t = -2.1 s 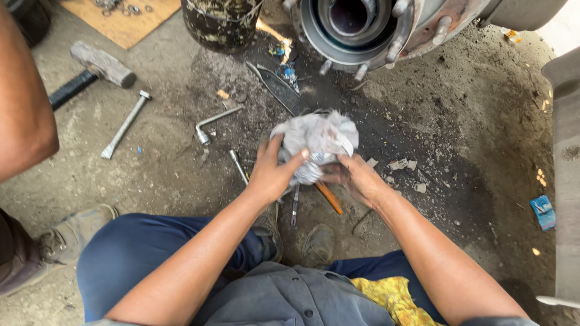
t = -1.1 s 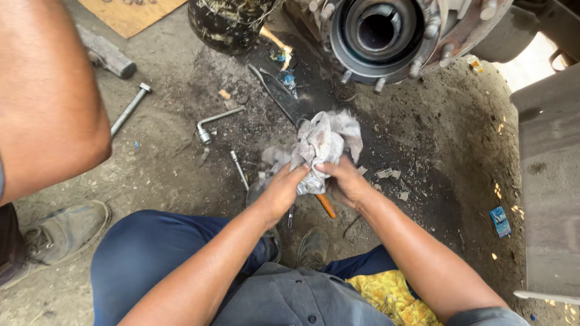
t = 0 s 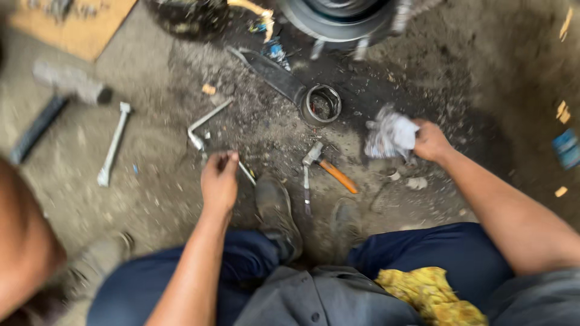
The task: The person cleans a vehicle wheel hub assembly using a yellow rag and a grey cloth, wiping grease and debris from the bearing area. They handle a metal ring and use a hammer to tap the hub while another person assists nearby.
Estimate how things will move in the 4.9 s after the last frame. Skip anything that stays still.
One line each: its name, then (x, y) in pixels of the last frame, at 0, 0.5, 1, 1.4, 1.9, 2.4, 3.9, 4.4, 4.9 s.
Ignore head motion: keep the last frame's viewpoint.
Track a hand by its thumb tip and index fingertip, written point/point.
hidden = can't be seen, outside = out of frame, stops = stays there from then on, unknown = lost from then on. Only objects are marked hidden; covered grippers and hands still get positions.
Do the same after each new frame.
grey cloth: (391, 135) (396, 133) (390, 130) (394, 133) (390, 135) (394, 129) (380, 134) (388, 140) (403, 144)
left hand: (236, 152)/(235, 153) (256, 166)/(248, 165) (255, 158)/(251, 159) (258, 159)/(252, 159) (257, 162)/(253, 163) (259, 163)/(252, 163) (265, 174)/(257, 169) (274, 183)/(266, 175) (283, 189)/(272, 176)
right hand: (391, 135)/(403, 120) (405, 137)/(410, 128) (397, 133)/(407, 115) (396, 139)/(405, 117) (394, 143)/(401, 123) (399, 138)/(407, 122) (386, 136)/(394, 116) (398, 138)/(395, 118) (398, 147)/(409, 124)

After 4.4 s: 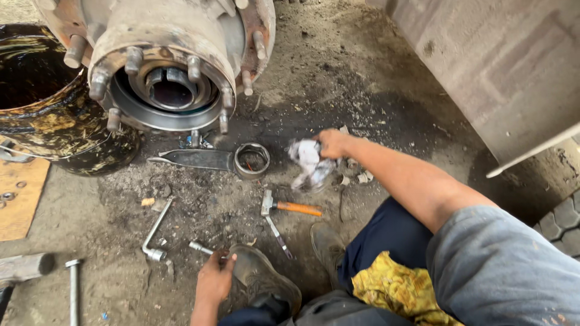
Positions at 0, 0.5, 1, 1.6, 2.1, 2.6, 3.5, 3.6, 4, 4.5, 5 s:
grey cloth: (311, 161) (320, 160) (318, 169) (322, 169) (304, 172) (207, 231) (161, 239) (152, 239) (171, 231) (188, 234) (185, 253)
left hand: (236, 251)/(227, 248) (243, 253)/(231, 247) (245, 256)/(230, 248) (246, 258)/(232, 249) (250, 251)/(236, 241) (212, 237)/(220, 232) (144, 263)/(155, 243) (137, 266)/(151, 241) (189, 248)/(156, 231) (189, 251)/(182, 240) (174, 258)/(189, 247)
right hand: (315, 156)/(306, 141) (315, 164)/(316, 141) (313, 173)/(314, 143) (318, 173)/(322, 145) (298, 173)/(303, 153) (281, 208)/(270, 198) (280, 244)/(275, 233) (285, 250)/(286, 243) (277, 263)/(284, 248) (273, 264)/(274, 244) (276, 246)/(278, 237)

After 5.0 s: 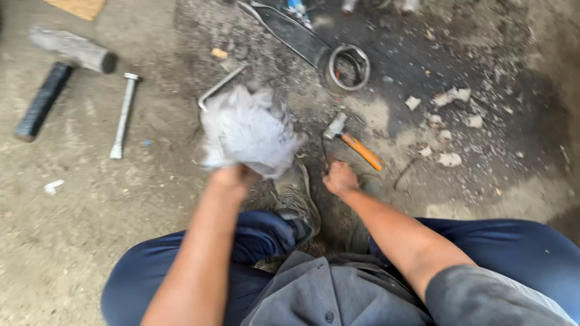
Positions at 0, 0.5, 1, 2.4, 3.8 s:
grey cloth: (247, 133) (233, 124) (227, 115) (190, 120) (220, 122)
flat metal knife with purple handle: (325, 154) (283, 73) (260, 147) (276, 157) hidden
left hand: (236, 133)/(252, 129) (241, 106)/(262, 96) (191, 103)/(210, 91) (156, 113)/(200, 79) (151, 62)/(191, 63)
right hand: (322, 172)/(327, 164) (294, 96)/(299, 82) (278, 162)/(278, 149) (256, 145)/(258, 157) (243, 110)/(244, 140)

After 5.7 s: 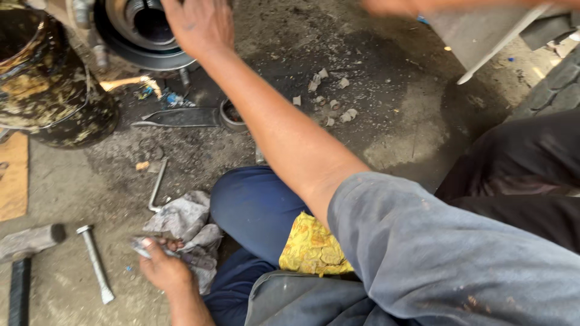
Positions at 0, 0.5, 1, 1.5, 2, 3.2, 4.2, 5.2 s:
grey cloth: (186, 231) (158, 246) (151, 281) (171, 264) (176, 261) (179, 259) (177, 259) (171, 254)
flat metal knife with purple handle: (161, 250) (128, 294) (141, 309) (152, 279) (149, 269) hidden hidden hidden
left hand: (145, 240)/(158, 241) (66, 296)/(89, 289) (73, 318)/(104, 306) (131, 272)/(148, 270) (132, 259)/(153, 258) (131, 250)/(151, 248) (136, 263)/(149, 260) (120, 250)/(138, 251)

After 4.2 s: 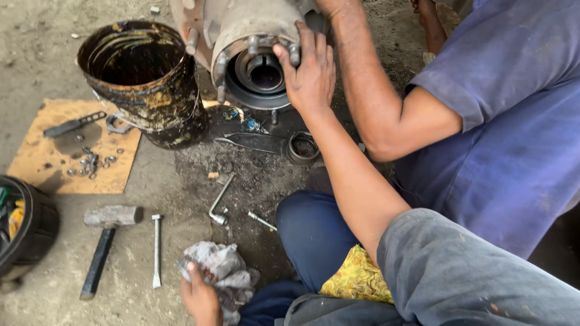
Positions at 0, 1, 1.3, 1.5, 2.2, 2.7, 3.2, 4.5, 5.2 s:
left hand: (188, 264)/(198, 264) (181, 250)/(193, 254) (203, 258)/(212, 260) (202, 258)/(214, 263) (197, 261)/(209, 265) (200, 260)/(211, 264) (199, 259)/(211, 263) (199, 258)/(211, 263) (197, 255)/(210, 257)
right hand: (275, 48)/(299, 22) (269, 48)/(279, 19) (278, 47)/(287, 23) (281, 50)/(286, 36) (288, 43)/(293, 33) (287, 44)/(294, 25) (285, 45)/(293, 24) (286, 45)/(293, 21) (283, 47)/(288, 17)

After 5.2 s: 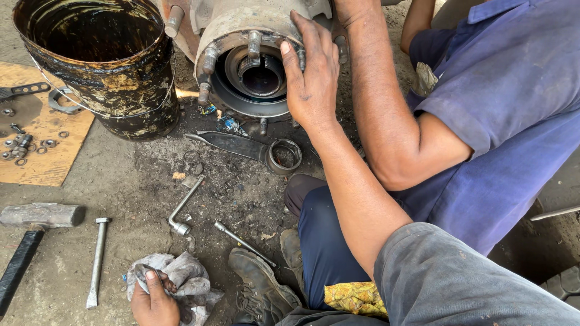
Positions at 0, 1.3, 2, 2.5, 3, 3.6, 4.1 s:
grey cloth: (174, 281) (173, 285) (143, 311) (244, 220) (248, 169) (226, 161) (245, 163)
flat metal knife with purple handle: hidden hidden (213, 284) (266, 168) (274, 123) hidden hidden
left hand: (148, 271)/(163, 274) (161, 265)/(180, 264) (173, 263)/(178, 236) (179, 254)/(169, 234) (185, 250)/(179, 235) (193, 247)/(189, 236) (197, 248)/(194, 236)
right hand: (285, 48)/(296, 15) (269, 88)/(263, 76) (206, 277)/(198, 259) (260, 149)/(252, 158) (264, 100)/(252, 111) (263, 116)/(252, 114) (294, 118)/(284, 114)

